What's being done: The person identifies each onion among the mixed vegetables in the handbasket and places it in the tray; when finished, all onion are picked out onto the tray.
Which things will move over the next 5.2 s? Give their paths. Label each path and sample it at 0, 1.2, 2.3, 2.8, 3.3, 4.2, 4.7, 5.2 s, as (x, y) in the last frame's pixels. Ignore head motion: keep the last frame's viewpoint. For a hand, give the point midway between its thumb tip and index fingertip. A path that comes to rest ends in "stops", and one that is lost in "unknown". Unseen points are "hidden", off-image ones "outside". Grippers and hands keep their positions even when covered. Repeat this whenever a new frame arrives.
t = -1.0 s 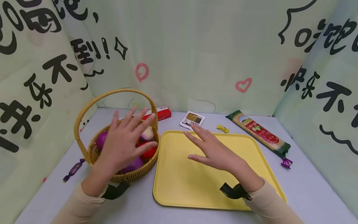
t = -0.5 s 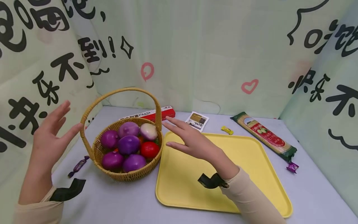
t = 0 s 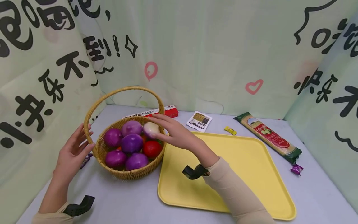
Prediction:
dark violet onion: (132, 143) (131, 144) (133, 141) (142, 135) (159, 126) (178, 129) (181, 133) (182, 139)
right hand: (156, 127) (136, 144) (139, 140) (149, 132) (166, 124) (185, 126) (188, 130) (189, 136)

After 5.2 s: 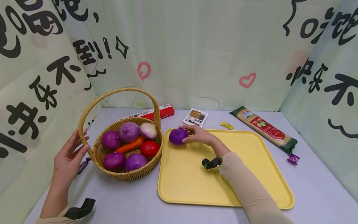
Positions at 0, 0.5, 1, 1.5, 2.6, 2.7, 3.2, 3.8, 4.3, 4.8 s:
right hand: (185, 134) (186, 134) (187, 134) (187, 134) (190, 127) (190, 127) (183, 125) (165, 125) (147, 128) (136, 129)

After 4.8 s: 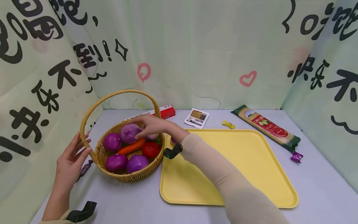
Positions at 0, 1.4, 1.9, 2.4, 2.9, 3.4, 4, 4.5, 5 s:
pale purple onion: (130, 133) (129, 134) (129, 133) (128, 130) (129, 129) (133, 127) (139, 128) (148, 131) (164, 127)
right hand: (137, 131) (132, 133) (132, 132) (132, 129) (133, 127) (137, 125) (144, 127) (153, 129) (168, 126)

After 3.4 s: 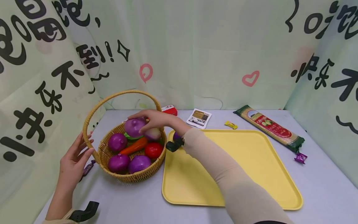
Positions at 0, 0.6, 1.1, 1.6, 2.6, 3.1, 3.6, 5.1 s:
pale purple onion: (135, 127) (141, 128) (150, 131) (166, 127) (197, 122) (207, 126) (211, 131) (213, 139)
right hand: (139, 125) (145, 127) (154, 129) (170, 126) (202, 121) (211, 125) (215, 130) (219, 136)

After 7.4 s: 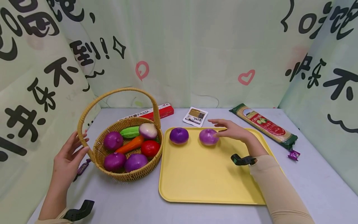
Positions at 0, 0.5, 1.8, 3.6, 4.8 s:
right hand: (215, 127) (209, 126) (181, 126) (144, 130) (124, 135)

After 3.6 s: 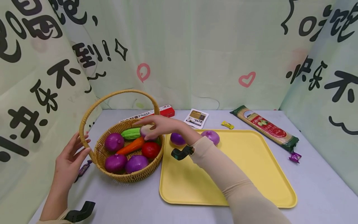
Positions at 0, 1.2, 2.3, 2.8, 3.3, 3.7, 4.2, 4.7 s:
magenta purple onion: (115, 142) (115, 142) (114, 143) (114, 143) (114, 142) (114, 142) (114, 135) (118, 131)
right hand: (145, 131) (125, 136) (120, 140) (120, 142) (119, 143) (119, 142) (118, 135) (122, 130)

